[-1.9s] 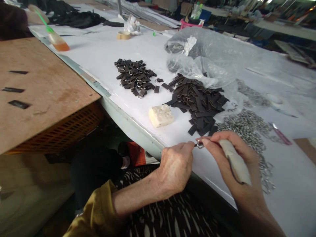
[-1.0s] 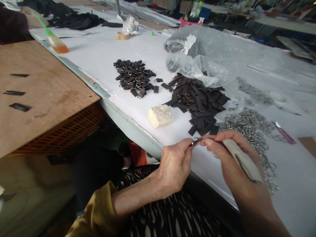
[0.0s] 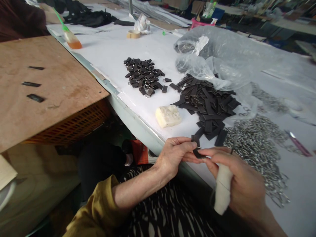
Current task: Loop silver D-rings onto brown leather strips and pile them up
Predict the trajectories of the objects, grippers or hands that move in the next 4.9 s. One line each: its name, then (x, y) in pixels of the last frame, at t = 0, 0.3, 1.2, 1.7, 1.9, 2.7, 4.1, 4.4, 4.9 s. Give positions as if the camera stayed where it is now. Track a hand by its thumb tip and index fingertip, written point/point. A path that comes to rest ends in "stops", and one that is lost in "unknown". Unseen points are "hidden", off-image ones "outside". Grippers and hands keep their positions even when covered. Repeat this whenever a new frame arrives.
white-handled awl: (223, 186) (228, 170) (223, 157) (223, 157) (222, 155) (217, 153) (230, 117) (212, 113) (196, 117)
brown leather strip: (197, 146) (200, 145) (197, 140) (195, 140) (194, 139) (191, 137) (178, 132) (172, 131) (168, 129)
left hand: (201, 143)/(196, 147) (201, 141)/(205, 151) (201, 144)/(205, 149) (204, 145)/(203, 144) (202, 143)/(204, 145) (199, 140)/(194, 143) (183, 130)/(184, 135) (176, 129)/(180, 133) (171, 128)/(176, 130)
right hand: (207, 162)/(207, 160) (205, 149)/(211, 147) (202, 142)/(207, 141) (201, 142)/(207, 142) (200, 142)/(206, 142) (197, 140)/(202, 140) (196, 109)/(197, 117) (183, 107)/(185, 118) (174, 111)/(176, 120)

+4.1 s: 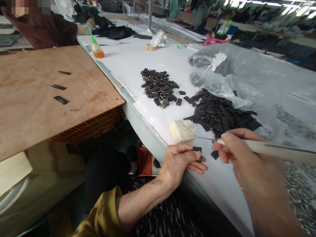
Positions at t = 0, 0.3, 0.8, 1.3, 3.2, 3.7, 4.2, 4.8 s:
white-handled awl: (264, 148) (240, 140) (219, 139) (253, 147) hidden (244, 179) (229, 178) (230, 179)
brown leather strip: (197, 153) (191, 150) (186, 147) (188, 150) (190, 152) (190, 152) (194, 151) (195, 152)
left hand: (204, 152)/(204, 156) (196, 150)/(199, 154) (190, 147)/(194, 150) (193, 150)/(192, 154) (194, 151)/(193, 156) (195, 152)/(194, 157) (202, 154)/(195, 154) (201, 156)/(196, 157)
right hand: (221, 133)/(221, 140) (205, 127)/(206, 138) (194, 129)/(195, 138) (225, 133)/(224, 141) unknown

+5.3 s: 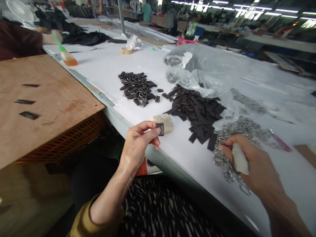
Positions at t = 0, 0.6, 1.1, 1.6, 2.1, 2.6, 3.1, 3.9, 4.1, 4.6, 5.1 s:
white-handled awl: (239, 158) (216, 159) (209, 163) (210, 163) (236, 168) (226, 203) (233, 190) (233, 173) (222, 176) (215, 178) (224, 177)
brown leather strip: (212, 142) (212, 144) (213, 144) (213, 143) (214, 143) (193, 153) (199, 155) (200, 159) (198, 160) (194, 158) (195, 157)
silver D-ring: hidden hidden hidden hidden hidden hidden hidden (209, 149) (202, 148) (195, 148) (197, 146)
left hand: (161, 129)/(160, 130) (162, 106)/(156, 95) (184, 157)/(187, 155) (201, 156)/(205, 158) (203, 158)/(205, 160) (199, 151)/(199, 155) (204, 153)/(204, 153) (204, 164)/(207, 159) (202, 165)/(205, 156) (199, 163)/(198, 143) (200, 162)/(198, 144)
right hand: (219, 147)/(226, 150) (217, 151)/(215, 152) (219, 154)/(209, 154) (218, 154)/(209, 154) (227, 154)/(224, 150) (213, 176)/(208, 178) (232, 172)/(224, 172) (216, 156)/(216, 154) (211, 160)/(208, 157) (207, 158)/(200, 159) (206, 156)/(206, 155)

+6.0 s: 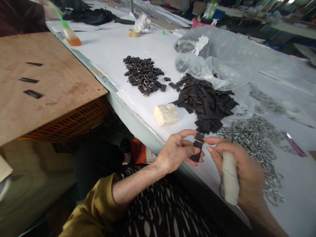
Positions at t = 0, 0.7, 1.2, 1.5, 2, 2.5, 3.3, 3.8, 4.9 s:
white-handled awl: (230, 176) (227, 179) (223, 188) (212, 179) (227, 175) (229, 170) (235, 160) (229, 158) (226, 160)
brown leather strip: (197, 147) (196, 145) (191, 139) (192, 140) (196, 142) (198, 138) (198, 137) (193, 138) (190, 137)
silver D-ring: (198, 141) (195, 143) (190, 136) (191, 139) hidden hidden hidden hidden hidden
left hand: (204, 151)/(201, 138) (206, 148)/(204, 141) (197, 140)/(196, 137) (195, 142)/(194, 137) (195, 136)/(196, 141) (200, 142)/(203, 142) (198, 141)/(202, 143) (202, 142)/(201, 144) (197, 140)/(197, 144)
right hand: (212, 152)/(212, 152) (207, 154)/(206, 153) (207, 160)/(203, 162) (203, 156)/(198, 158) (203, 147)/(207, 149) (202, 144)/(209, 146) (204, 141)/(211, 144) (199, 143)/(207, 145) (198, 140)/(206, 143)

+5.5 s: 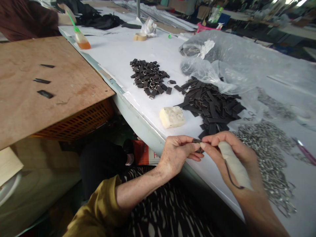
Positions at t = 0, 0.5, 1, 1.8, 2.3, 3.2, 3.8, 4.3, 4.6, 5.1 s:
white-handled awl: (234, 165) (255, 159) (256, 140) (203, 118) (218, 119) (227, 129) (215, 129) (227, 144) (229, 137) (206, 149)
brown leather strip: (197, 142) (192, 139) (183, 136) (170, 132) (169, 131) (174, 132) (173, 133) (172, 133) (173, 133) (178, 134)
left hand: (203, 145)/(204, 148) (198, 140)/(199, 143) (189, 135)/(188, 138) (174, 130)/(175, 134) (172, 129)/(173, 135) (178, 131)/(180, 134) (176, 131)/(177, 136) (176, 131)/(174, 134) (176, 132)/(176, 136) (181, 136)/(183, 139)
right hand: (205, 144)/(212, 148) (213, 136)/(216, 139) (209, 120)/(208, 123) (177, 115)/(179, 122) (184, 115)/(187, 121) (192, 124)/(196, 133) (200, 122)/(197, 126) (204, 144)/(206, 140) (204, 133)/(208, 130) (186, 137)/(187, 133)

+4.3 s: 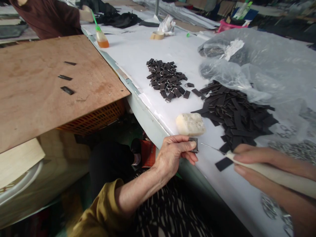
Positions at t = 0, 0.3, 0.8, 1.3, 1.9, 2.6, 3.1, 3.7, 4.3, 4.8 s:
white-handled awl: (272, 172) (276, 164) (240, 172) (244, 170) (243, 171) (275, 175) (240, 81) (251, 196) (258, 209) outside
brown leather strip: (194, 145) (195, 145) (201, 147) (203, 151) (203, 151) (219, 153) hidden hidden hidden hidden
brown leather strip: (224, 163) (224, 163) (224, 163) (224, 163) (224, 163) (224, 163) (224, 163) (226, 163) (239, 168) (218, 176)
left hand: (199, 144)/(196, 147) (199, 145)/(198, 149) (206, 150)/(207, 153) (207, 154)/(209, 158) (208, 152)/(204, 153) (214, 160)/(208, 152) (209, 159)/(209, 159) (215, 163)/(216, 164) (227, 169)/(224, 175) (226, 178)/(223, 169)
right hand: (237, 166)/(238, 160) (237, 152)/(242, 149) (211, 153)/(213, 148) (212, 155)/(215, 151) (212, 153)/(216, 151) (231, 154)/(235, 152) (215, 79)/(222, 75) (234, 174)/(233, 172) (251, 188)/(240, 187) (231, 200)/(221, 202)

